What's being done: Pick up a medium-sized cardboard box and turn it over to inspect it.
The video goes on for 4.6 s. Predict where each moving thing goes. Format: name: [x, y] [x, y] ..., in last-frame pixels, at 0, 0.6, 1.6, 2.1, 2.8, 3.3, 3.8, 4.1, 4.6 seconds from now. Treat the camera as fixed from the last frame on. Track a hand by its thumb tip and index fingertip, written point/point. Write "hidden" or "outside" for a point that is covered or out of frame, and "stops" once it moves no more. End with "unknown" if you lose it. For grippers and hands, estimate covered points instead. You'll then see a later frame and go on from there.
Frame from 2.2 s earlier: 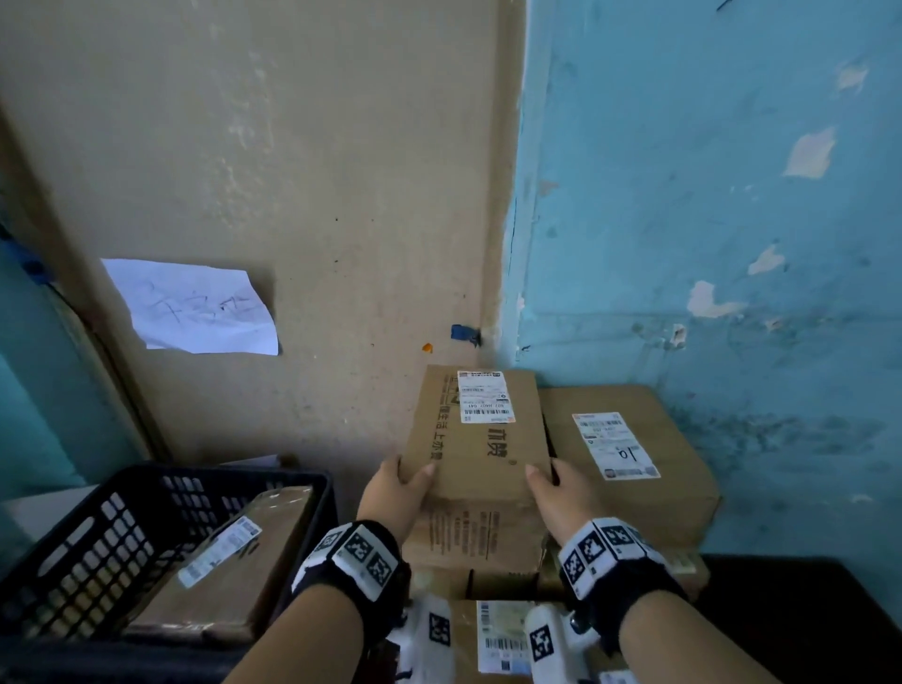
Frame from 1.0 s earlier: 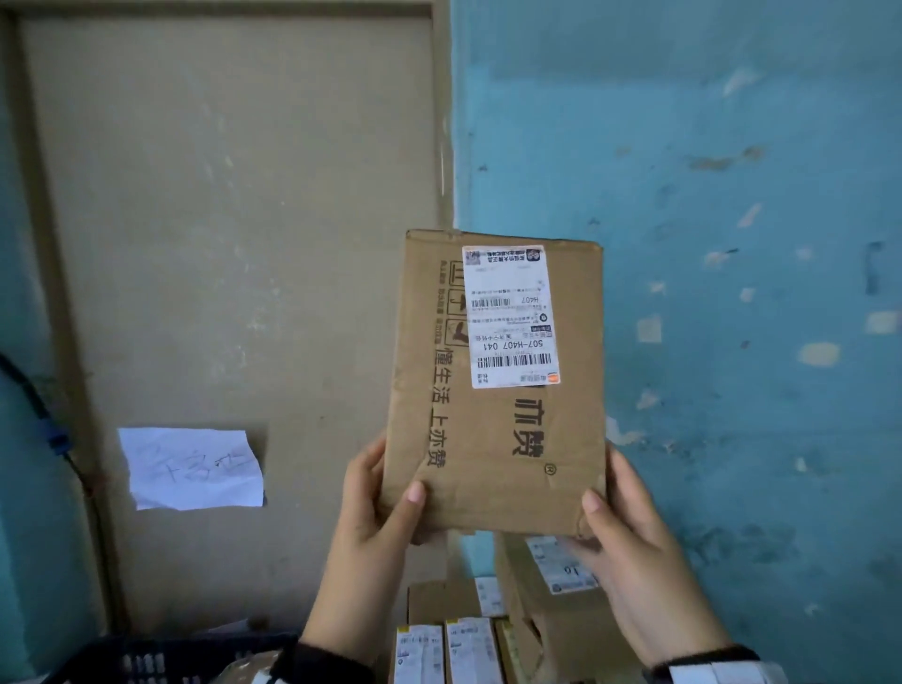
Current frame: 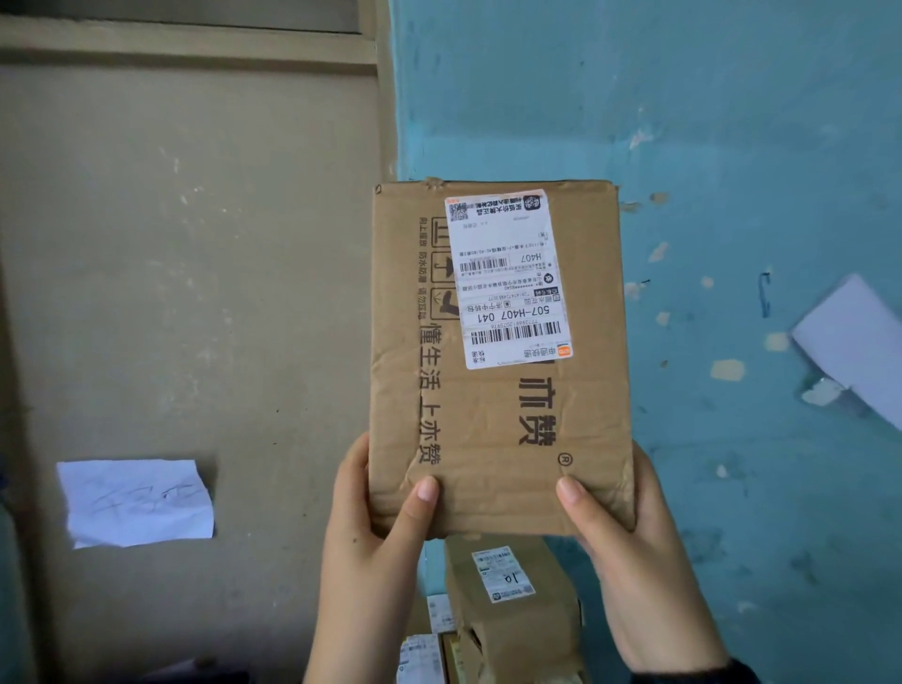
YIZAN printed cardboard box: [499, 358] [472, 395] [519, 412] [497, 400] [452, 387] [456, 397] [477, 383] [491, 389] [460, 394]
left hand: [431, 495]/[400, 440] [407, 507]/[386, 471] [422, 469]/[433, 443] [453, 484]/[431, 475] [381, 489]/[405, 489] [353, 502]/[387, 482] [364, 491]/[367, 454] [369, 481]/[378, 452] [398, 482]/[373, 441]
right hand: [565, 505]/[573, 423] [634, 488]/[591, 431] [568, 537]/[573, 449] [514, 507]/[552, 434] [562, 469]/[542, 449] [528, 487]/[567, 427] [545, 484]/[555, 456] [551, 498]/[561, 453] [512, 518]/[531, 450]

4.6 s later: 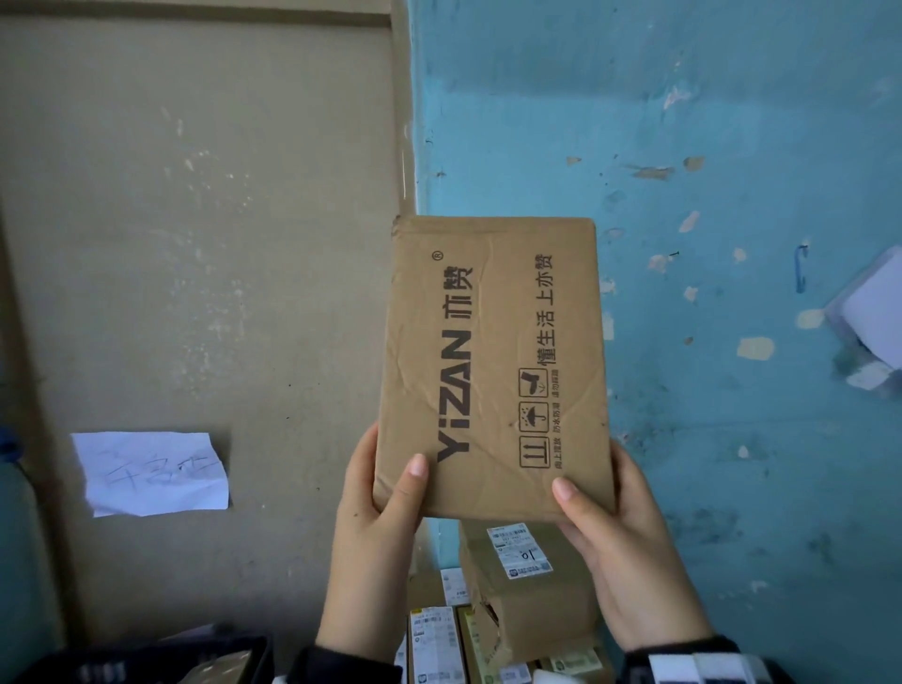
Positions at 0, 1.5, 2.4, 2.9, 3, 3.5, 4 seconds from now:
YIZAN printed cardboard box: [493, 367] [496, 385] [506, 384] [509, 378] [505, 372] [500, 418] [501, 424]
left hand: [428, 459]/[397, 416] [384, 487]/[386, 442] [452, 486]/[437, 451] [442, 488]/[429, 437] [425, 515]/[413, 442] [425, 516]/[399, 438] [433, 497]/[402, 421]
right hand: [559, 501]/[566, 427] [584, 493]/[555, 483] [534, 500]/[552, 452] [591, 478]/[571, 456] [595, 467]/[575, 454] [626, 454]/[562, 448] [522, 521]/[532, 457]

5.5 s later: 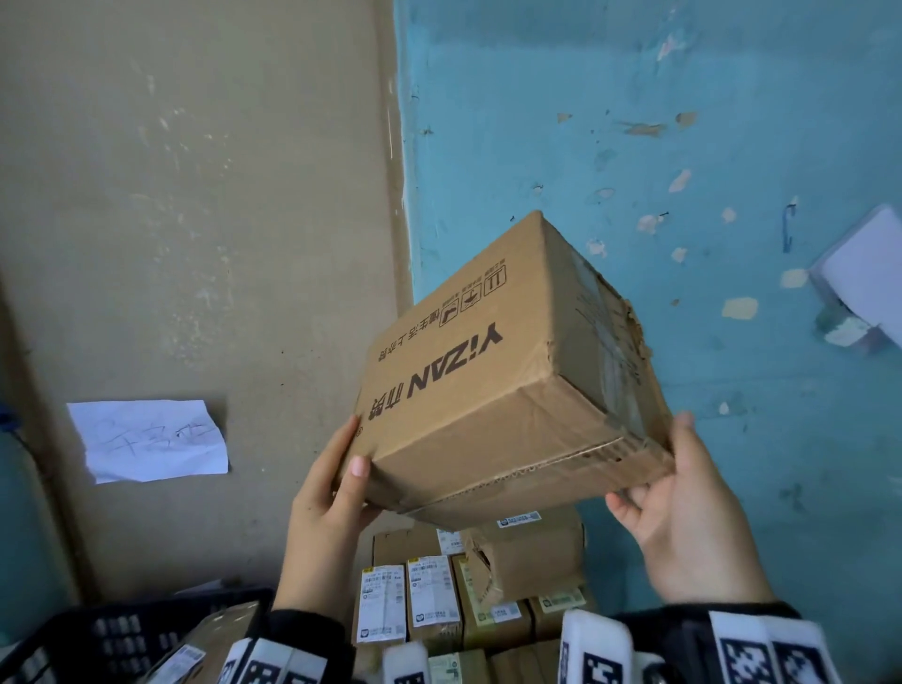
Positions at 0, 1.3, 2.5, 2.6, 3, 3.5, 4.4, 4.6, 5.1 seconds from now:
YIZAN printed cardboard box: [510, 384] [528, 307] [513, 401] [508, 402] [507, 420] [524, 414] [460, 427] [472, 426] [516, 400]
left hand: [372, 448]/[357, 416] [431, 447]/[436, 399] [470, 470]/[426, 382] [463, 457]/[426, 386] [451, 479]/[429, 410] [459, 466]/[435, 401] [301, 451]/[393, 449] [351, 457]/[415, 457] [400, 472]/[410, 434]
right hand: [678, 406]/[627, 409] [559, 469]/[599, 355] [550, 468]/[557, 402] [542, 468]/[553, 398] [545, 466]/[548, 411] [575, 467]/[567, 417] [552, 480]/[538, 421] [548, 475]/[534, 444] [607, 444]/[596, 410]

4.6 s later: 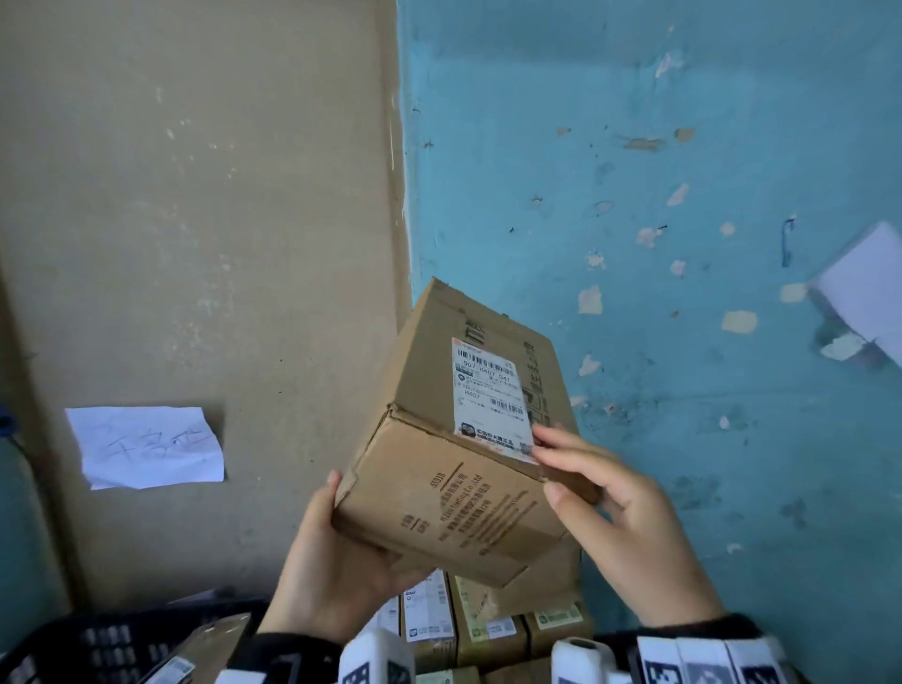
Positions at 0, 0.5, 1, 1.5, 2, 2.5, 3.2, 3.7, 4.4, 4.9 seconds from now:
YIZAN printed cardboard box: [465, 437] [506, 410] [521, 420] [334, 465] [109, 498] [13, 522] [24, 610] [54, 590] [153, 636] [188, 664]
left hand: [343, 467]/[408, 468] [393, 484]/[403, 444] [485, 502]/[471, 463] [253, 573]/[240, 513] outside outside outside outside [12, 653]/[33, 647] [67, 676]/[88, 669]
right hand: [541, 489]/[526, 457] [600, 457]/[590, 423] [611, 513]/[631, 456] [395, 566]/[412, 501] [66, 614]/[80, 549] outside outside/[32, 627] outside [104, 634]/[117, 609] [149, 655]/[161, 640]

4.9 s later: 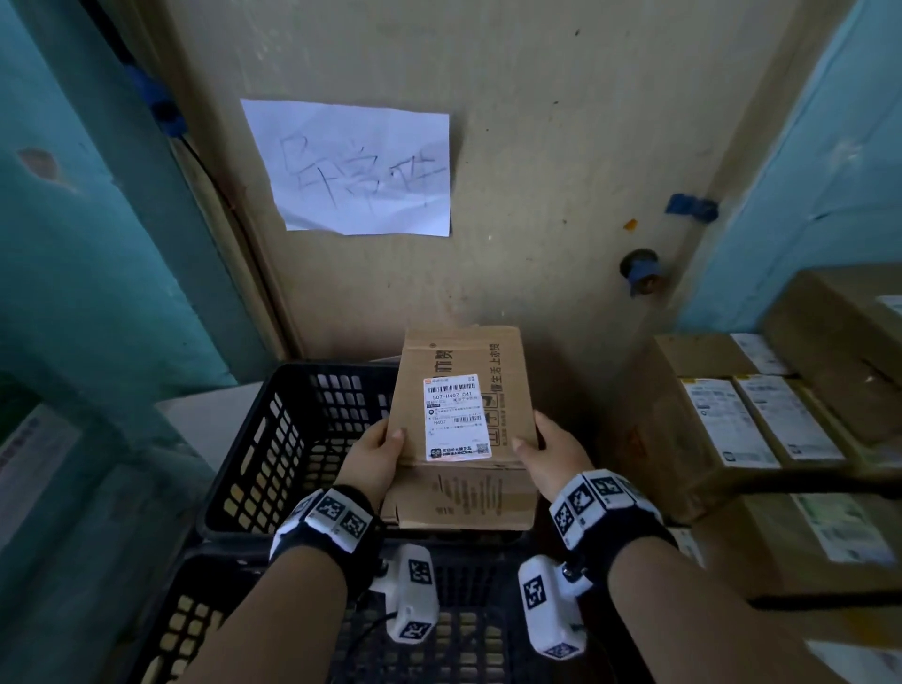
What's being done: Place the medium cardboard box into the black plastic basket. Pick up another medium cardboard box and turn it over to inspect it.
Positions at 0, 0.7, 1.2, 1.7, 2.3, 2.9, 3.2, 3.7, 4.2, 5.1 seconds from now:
cardboard box with label marked 01: [843, 346] [843, 346] [843, 346] [843, 346] [843, 346] [843, 346] [843, 346] [843, 346] [852, 360] outside
left hand: [395, 434]/[406, 428] [393, 413]/[378, 394] [380, 410]/[371, 384] [451, 302]/[418, 233] outside outside outside outside outside/[892, 343] outside
right hand: [513, 436]/[505, 418] [504, 411]/[534, 368] [480, 411]/[504, 364] [696, 316]/[721, 233] outside outside outside outside outside outside

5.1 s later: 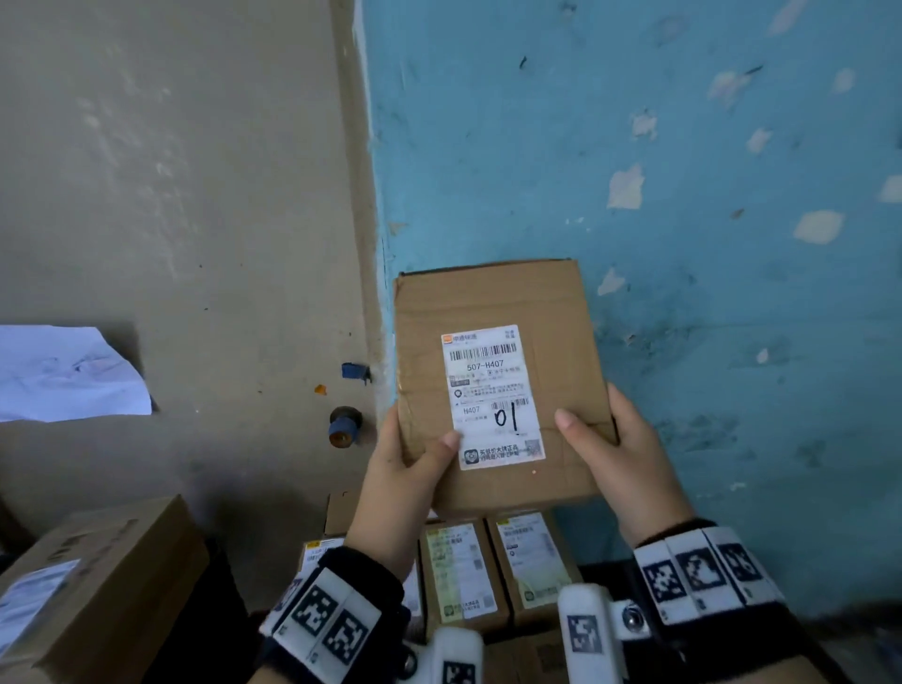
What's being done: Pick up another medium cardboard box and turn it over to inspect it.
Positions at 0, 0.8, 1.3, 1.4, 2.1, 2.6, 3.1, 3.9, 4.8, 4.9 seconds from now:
cardboard box with label marked 01: [500, 385] outside [484, 29] [481, 61] [370, 133] [416, 161] [467, 204] [441, 190] [391, 184] [401, 186]
left hand: [455, 433]/[438, 391] [248, 183]/[217, 29] [245, 288]/[235, 160] [266, 303]/[240, 187] [114, 329]/[158, 275] [178, 336]/[116, 244] [322, 551]/[310, 292] [307, 382]/[300, 354] [137, 398]/[147, 339] [131, 404]/[67, 310]
right hand: [554, 413]/[562, 379] [615, 205]/outside unknown

